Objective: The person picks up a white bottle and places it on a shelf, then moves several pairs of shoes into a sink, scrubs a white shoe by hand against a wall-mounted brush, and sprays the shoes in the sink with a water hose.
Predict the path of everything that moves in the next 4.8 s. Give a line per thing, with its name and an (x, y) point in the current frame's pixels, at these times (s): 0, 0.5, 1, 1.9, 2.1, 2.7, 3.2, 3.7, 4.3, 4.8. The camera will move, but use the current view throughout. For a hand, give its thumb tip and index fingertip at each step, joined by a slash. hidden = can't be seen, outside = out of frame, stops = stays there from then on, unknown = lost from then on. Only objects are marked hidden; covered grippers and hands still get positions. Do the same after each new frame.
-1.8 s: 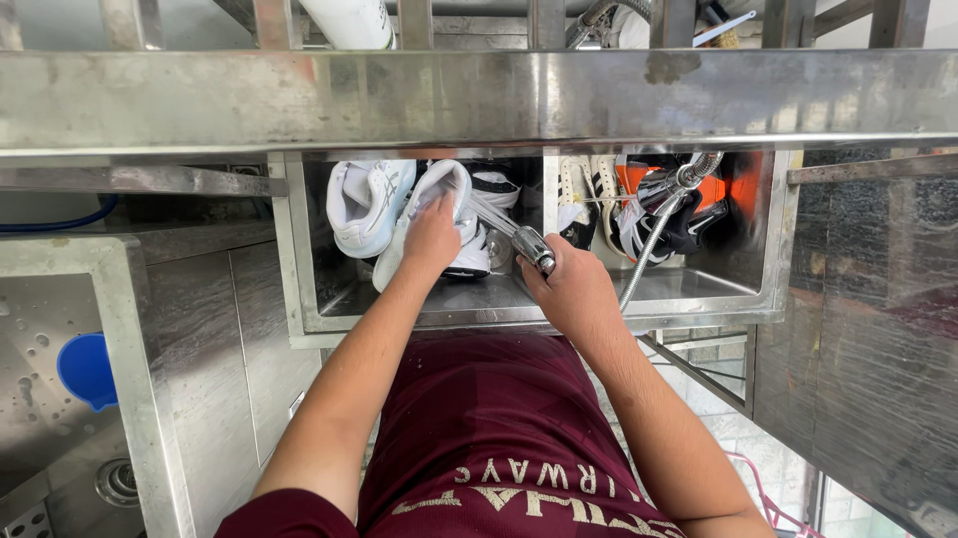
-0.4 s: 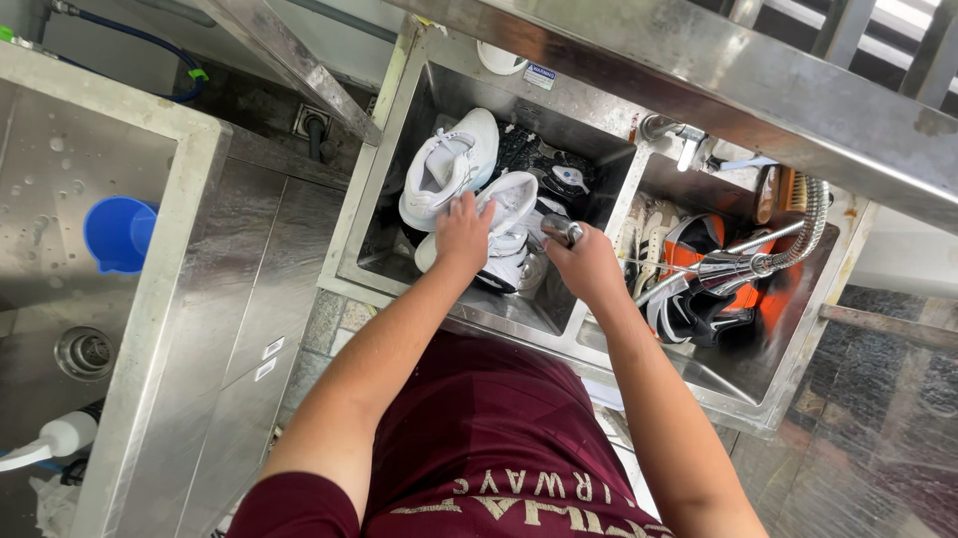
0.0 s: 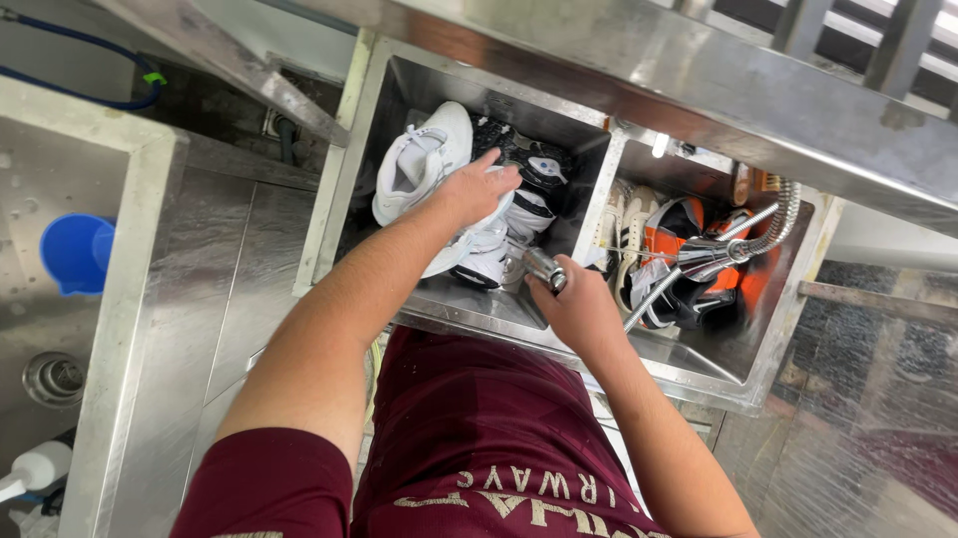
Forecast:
white sneaker with pale blue sole: (476, 232) (481, 223) (498, 230) (489, 202) (489, 202) (488, 203) (488, 202) (487, 198) (491, 205) (482, 215)
chrome hose spray nozzle: (543, 269) (541, 290) (552, 283) (580, 249) (584, 246) (576, 254) stops
left hand: (476, 201)/(490, 192) (480, 207)/(494, 192) (497, 223)/(513, 206) (501, 219)/(504, 219) (492, 224)/(501, 215) (489, 228)/(499, 213) (489, 234)/(499, 216) (487, 228)/(494, 215) (490, 232)/(496, 221) (477, 238)/(478, 218)
right hand: (533, 280)/(549, 275) (531, 300)/(550, 293) (543, 297)/(562, 295) (565, 254)/(581, 262) (570, 252)/(584, 259) (563, 259)/(580, 268) (558, 265)/(576, 275) (563, 258)/(572, 257) (557, 253)/(569, 251) (563, 260)/(574, 263)

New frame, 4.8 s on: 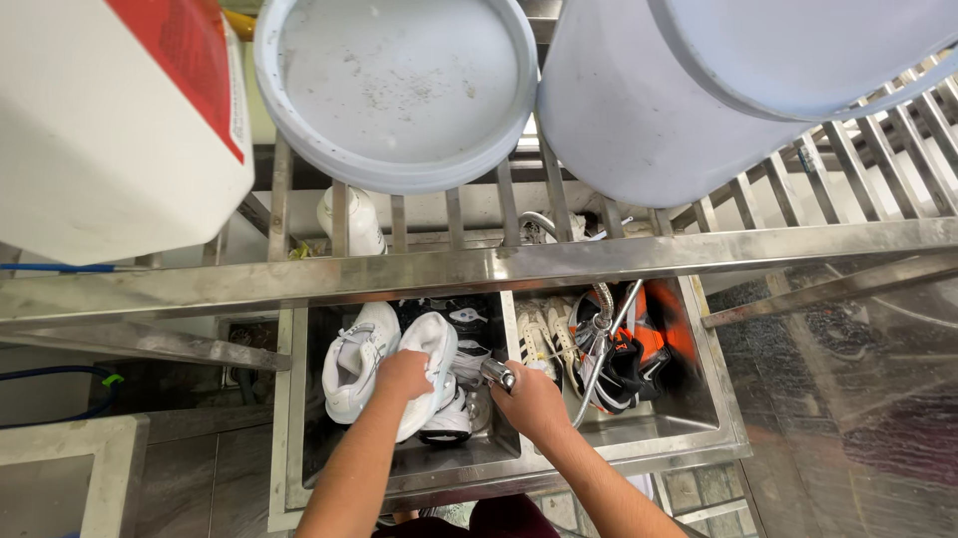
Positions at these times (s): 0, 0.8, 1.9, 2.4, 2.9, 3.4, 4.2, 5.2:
chrome hose spray nozzle: (498, 374) (483, 377) (502, 379) (521, 382) (513, 391) (500, 389) (507, 387) (499, 408)
left hand: (428, 390)/(423, 372) (420, 392)/(426, 394) (446, 386)/(429, 355) (427, 363)/(435, 360) (433, 345)/(431, 353) (440, 394)/(389, 343) (441, 405)/(422, 348) (426, 396)/(435, 353)
right hand: (492, 384)/(503, 382) (485, 392)/(499, 388) (494, 388)/(505, 388) (509, 394)/(520, 395) (504, 404)/(516, 405) (491, 399)/(507, 398) (501, 399)/(516, 400) (493, 421)/(505, 418)

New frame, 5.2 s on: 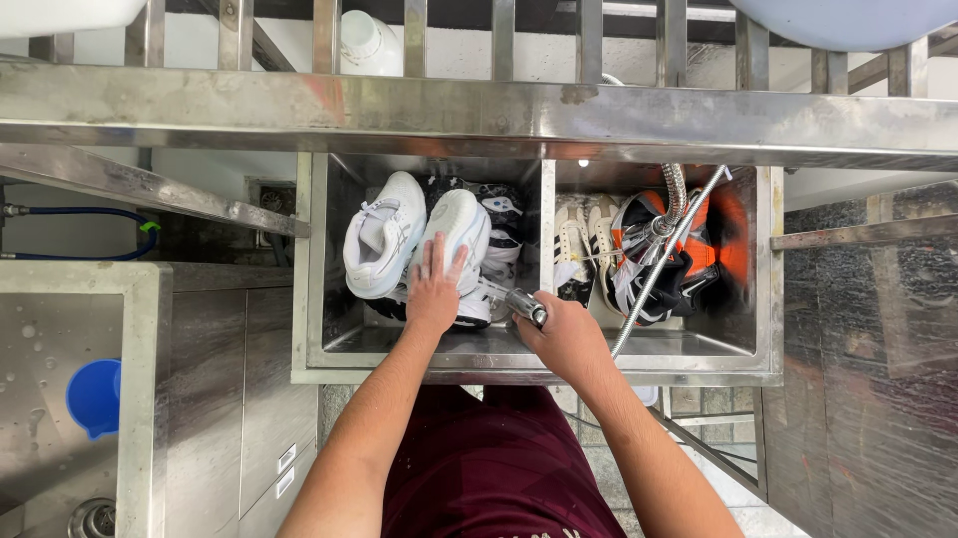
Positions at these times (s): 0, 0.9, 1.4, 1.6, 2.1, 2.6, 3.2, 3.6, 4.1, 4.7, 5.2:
white sneaker with pale blue sole: (455, 242) (457, 247) (444, 266) (442, 267) (442, 268) (440, 270) (443, 239) (459, 225) (462, 242) (476, 249) (458, 187)
chrome hose spray nozzle: (525, 306) (556, 294) (533, 262) (532, 257) (524, 257) (516, 260) (540, 287) (548, 313) (549, 319) (558, 320) (563, 327)
left hand: (450, 287)/(463, 244) (453, 293)/(429, 237) (424, 287)/(420, 274) (426, 289)/(422, 279) (427, 293)/(407, 271) (426, 294)/(408, 273) (429, 301)/(402, 250) (400, 267)/(432, 236) (435, 298)/(414, 253) (459, 291)/(460, 273) (436, 203)/(430, 175)
right hand: (517, 319)/(530, 318) (542, 303)/(553, 307) (522, 273)/(528, 270) (519, 266)/(526, 266) (511, 264)/(516, 266) (504, 271)/(514, 273) (528, 294)/(542, 296) (538, 322)/(554, 321) (541, 330)/(555, 327) (548, 328)/(561, 328) (555, 335)/(563, 330)

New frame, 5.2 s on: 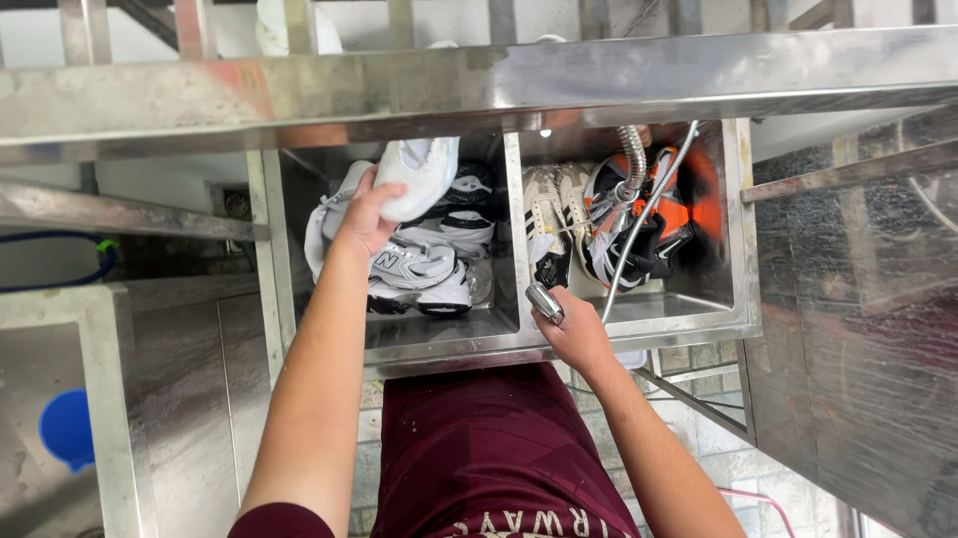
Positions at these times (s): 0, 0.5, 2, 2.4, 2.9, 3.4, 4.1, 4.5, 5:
white sneaker with pale blue sole: (418, 172) (388, 146) stops
white sneaker with pale blue sole: (332, 218) (332, 218) (370, 289) (336, 297) (333, 295) (334, 292) (332, 288) stops
chrome hose spray nozzle: (543, 303) (527, 301) (477, 297) (475, 302) (464, 303) (442, 301) (436, 295) (437, 288) (435, 287)
left hand: (400, 191)/(392, 162) (362, 179)/(340, 177) (378, 305)/(364, 273) (385, 296)/(346, 272) (387, 301)/(337, 273) (386, 303)/(338, 272) (387, 301)/(343, 269) stops
right hand: (536, 312)/(544, 307) (516, 316)/(530, 308) (466, 317)/(474, 307) (462, 315)/(476, 309) (453, 319)/(462, 312) (435, 318)/(445, 307) (433, 312)/(445, 297) (435, 305)/(448, 288) (434, 304)/(445, 289)

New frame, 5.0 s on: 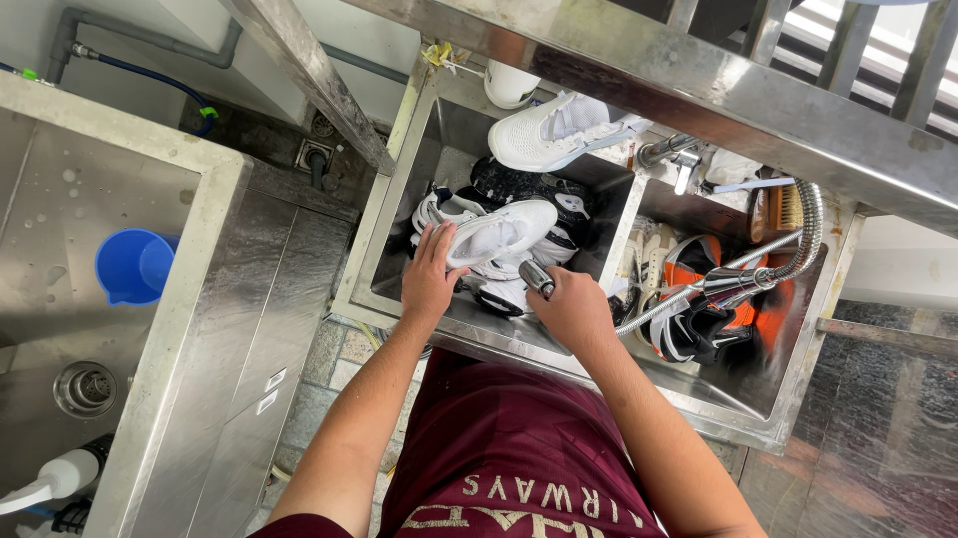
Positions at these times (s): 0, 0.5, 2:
left hand: (470, 273)/(452, 225) (471, 273)/(455, 225) (470, 274)/(470, 234)

